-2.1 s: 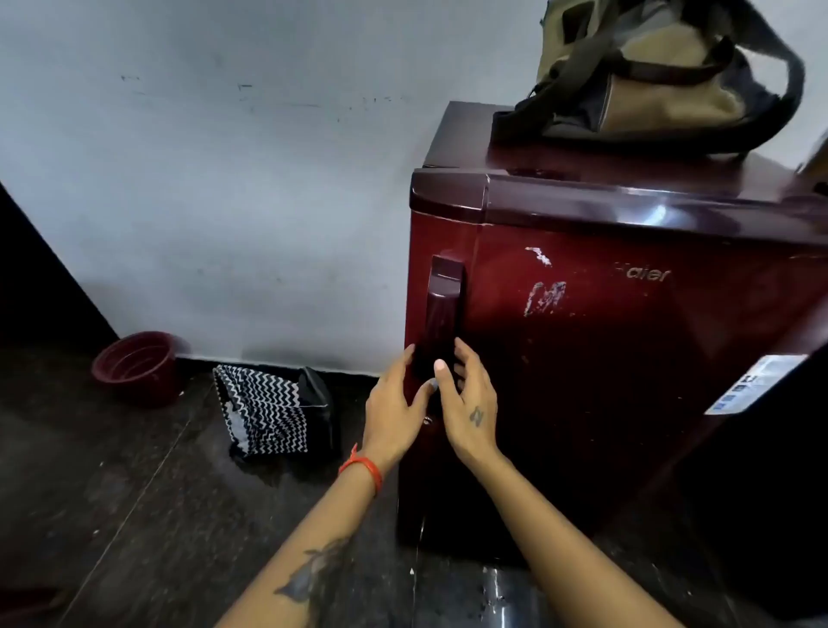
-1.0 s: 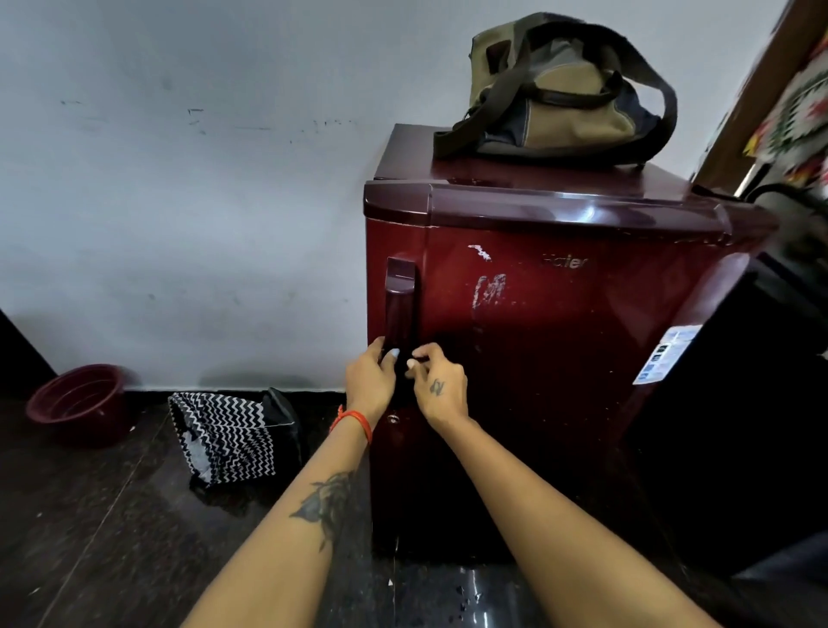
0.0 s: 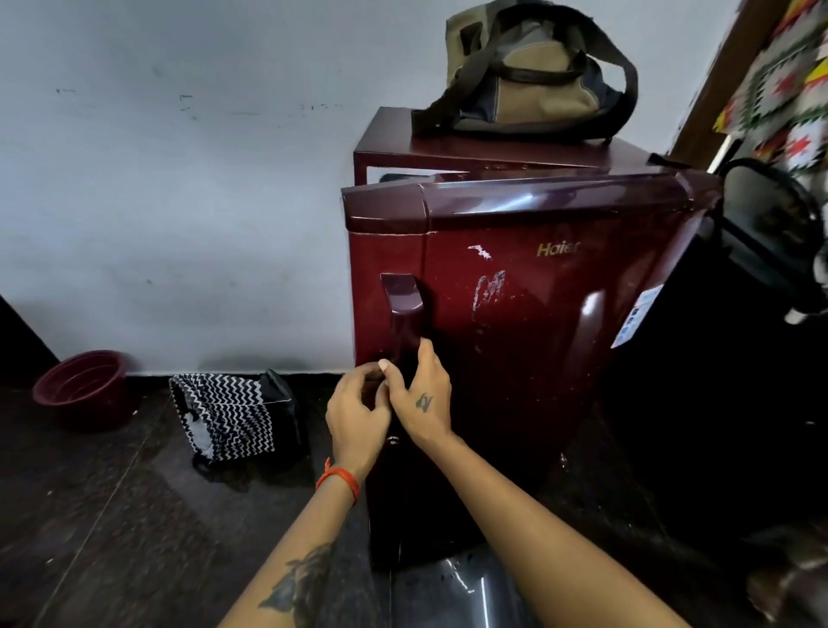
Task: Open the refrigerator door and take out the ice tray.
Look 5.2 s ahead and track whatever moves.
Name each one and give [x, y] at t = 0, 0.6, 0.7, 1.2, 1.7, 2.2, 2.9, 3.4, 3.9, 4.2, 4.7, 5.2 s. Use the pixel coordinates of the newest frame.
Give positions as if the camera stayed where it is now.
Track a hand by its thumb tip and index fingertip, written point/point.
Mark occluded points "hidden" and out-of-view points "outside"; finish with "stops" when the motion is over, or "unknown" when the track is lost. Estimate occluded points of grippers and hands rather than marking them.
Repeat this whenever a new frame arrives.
maroon refrigerator door: [515, 350] [543, 408] [547, 412] [542, 441] [533, 449] [558, 459] [668, 502] [818, 552] outside outside outside outside
left hand: [384, 385]/[384, 368] [433, 433]/[384, 377] [439, 442]/[389, 381] [433, 453]/[412, 399] [416, 449]/[430, 415] [467, 487]/[494, 463] [598, 538]/[582, 466] outside/[790, 551] outside outside outside outside
right hand: [384, 358]/[409, 345] [457, 439]/[489, 419] [470, 447]/[509, 425] [437, 518]/[495, 465] [408, 511]/[442, 454] [462, 527]/[500, 484] outside/[654, 566] outside outside outside outside outside

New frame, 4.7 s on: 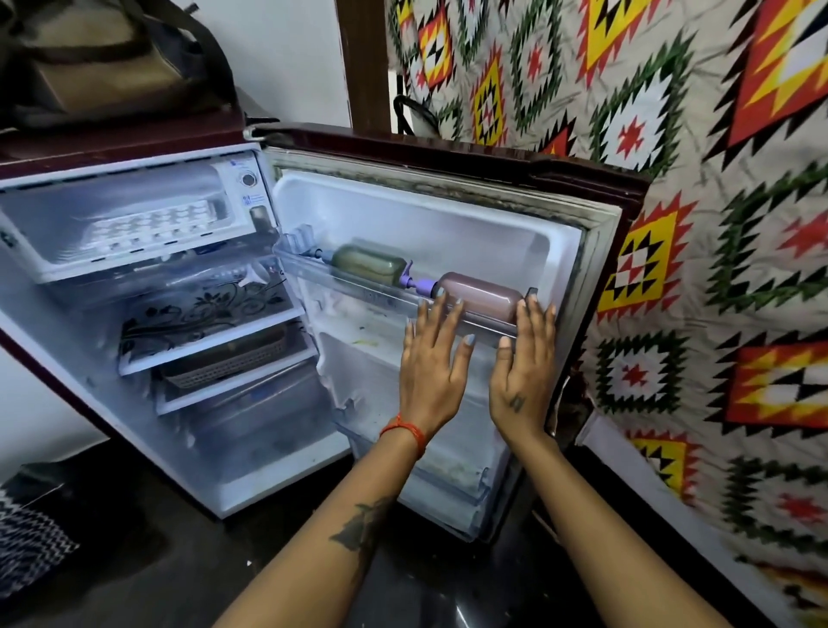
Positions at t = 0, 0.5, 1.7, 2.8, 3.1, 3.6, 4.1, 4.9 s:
maroon refrigerator door: [430, 330] [447, 318] [472, 328] stops
white plastic ice tray: [149, 227] [149, 227] [149, 227] [149, 227] [151, 221] [153, 225] [172, 249] [226, 317]
left hand: [469, 336]/[458, 296] [487, 319]/[471, 283] [202, 330]/[180, 319] [100, 241]/[72, 239] [98, 235]/[77, 240] [91, 236]/[96, 245] [103, 271]/[94, 269] [145, 344]/[147, 333]
right hand: [509, 333]/[527, 299] [517, 313]/[538, 281] [217, 334]/[236, 309] [168, 225]/[192, 212] [193, 217]/[219, 207] [197, 216]/[218, 216] [216, 249]/[219, 242] [269, 330]/[277, 313]

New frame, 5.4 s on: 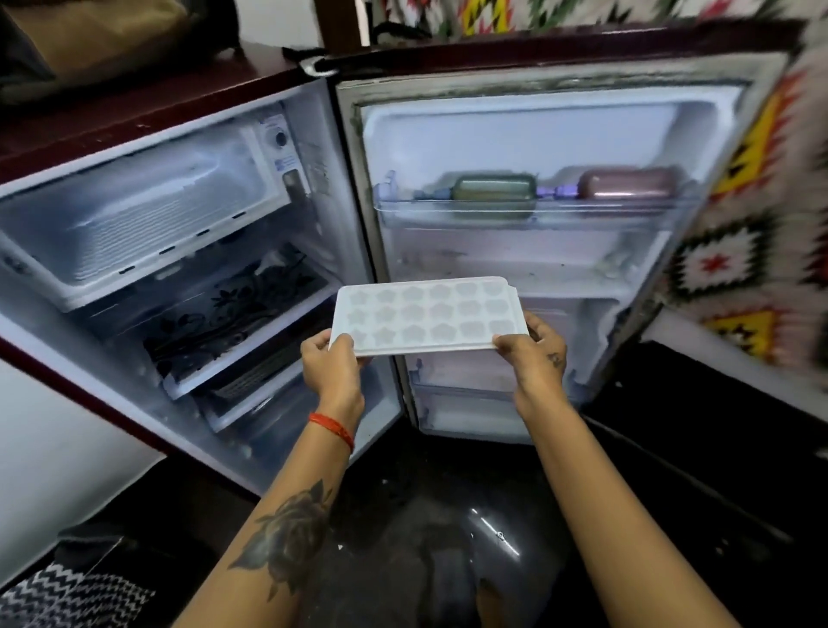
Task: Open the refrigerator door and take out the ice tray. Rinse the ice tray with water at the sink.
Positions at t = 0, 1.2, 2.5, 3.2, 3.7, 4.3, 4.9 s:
white plastic ice tray: [428, 316] outside hidden hidden hidden hidden hidden
left hand: [345, 344]/[336, 334] outside outside unknown
right hand: [494, 341]/[507, 317] outside unknown

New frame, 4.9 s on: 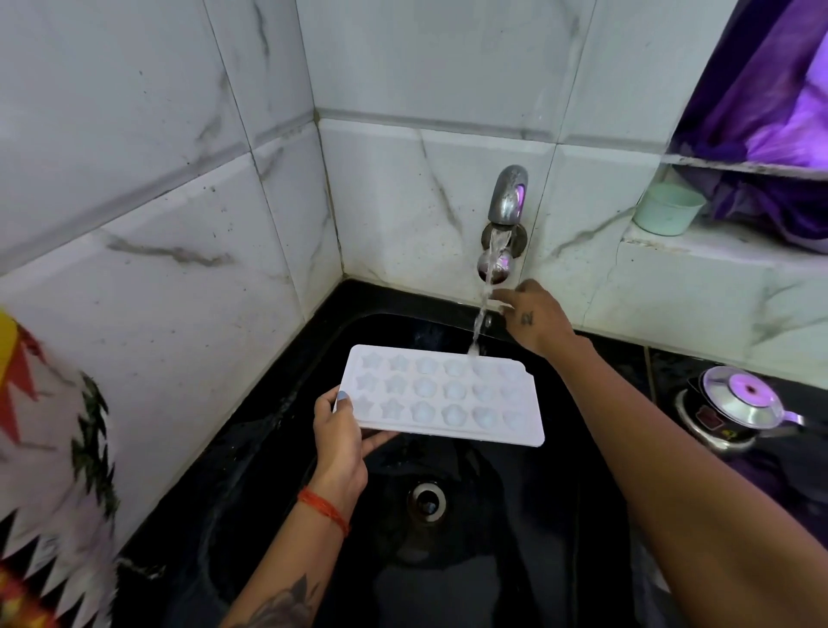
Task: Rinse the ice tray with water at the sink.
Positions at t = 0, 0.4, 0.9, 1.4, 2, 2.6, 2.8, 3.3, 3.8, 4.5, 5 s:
white plastic ice tray: [440, 395] [431, 414] [425, 420] [429, 416] [433, 412] [465, 395] [479, 391] [513, 393] [501, 392] [452, 405] [450, 400]
left hand: [344, 391]/[351, 385] [337, 407]/[344, 397] [325, 407]/[348, 416] [338, 441]/[348, 426] [340, 447]/[336, 416] [385, 448]/[386, 423] [400, 444]/[405, 421] [432, 423]/[422, 395] [415, 439]/[410, 394] [368, 428]/[372, 416] [365, 408]/[366, 388]
right hand: [505, 306]/[491, 292] [501, 380]/[509, 402] [511, 404]/[517, 403] [519, 414]/[513, 402] [503, 405]/[507, 406] [528, 367]/[542, 348] [548, 357]/[562, 341] [600, 382]/[611, 373] [585, 391]/[594, 377] [533, 383]/[545, 379] [528, 410]/[530, 396]

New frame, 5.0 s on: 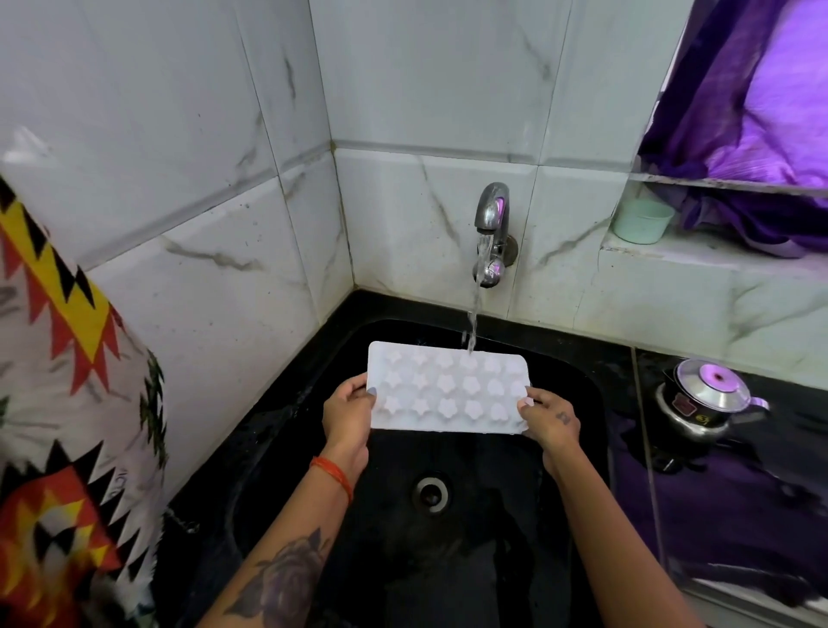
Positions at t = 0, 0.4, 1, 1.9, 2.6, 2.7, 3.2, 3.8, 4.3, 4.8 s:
white plastic ice tray: [448, 388] [442, 382] [450, 380] [446, 386] [459, 389] [464, 389] [474, 385] [483, 382] [499, 385] [466, 385]
left hand: [372, 394]/[373, 377] [363, 388]/[366, 382] [362, 383]/[378, 388] [358, 417]/[366, 390] [380, 405]/[378, 382] [385, 403]/[382, 382] [392, 408]/[388, 383] [404, 416]/[407, 403] [422, 393]/[419, 377] [388, 384]/[387, 375]
right hand: [519, 399]/[521, 388] [511, 393]/[520, 371] [536, 376]/[534, 356] [519, 387]/[522, 369] [535, 401]/[538, 383] [539, 404]/[543, 387] [549, 396]/[560, 374] [552, 371]/[562, 354] [574, 399]/[583, 388] [539, 399]/[548, 384]

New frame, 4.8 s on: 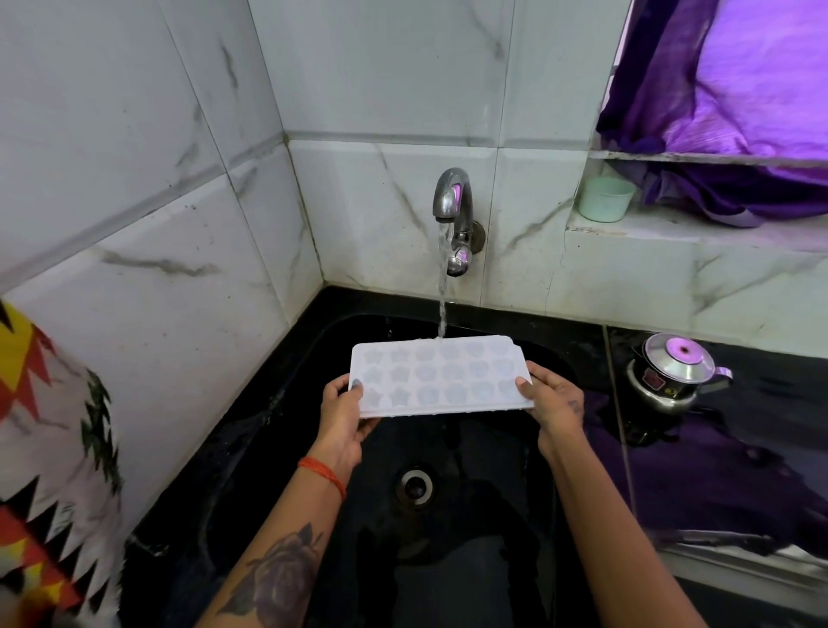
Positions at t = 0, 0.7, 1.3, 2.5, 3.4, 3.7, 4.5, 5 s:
white plastic ice tray: [440, 377] [397, 381] [402, 386] [405, 394] [416, 398] stops
left hand: [360, 383]/[359, 373] [316, 386]/[324, 381] [318, 388]/[324, 384] [320, 399]/[329, 392] [317, 380]/[340, 387] [322, 380]/[339, 389] [325, 380]/[341, 391] [323, 379]/[342, 396]
right hand: [513, 384]/[522, 369] [476, 363]/[480, 357] [437, 242]/[450, 271] [452, 372]/[460, 361] [469, 379]/[476, 359] [469, 382]/[477, 361] [471, 380]/[478, 360] [473, 380]/[488, 365]

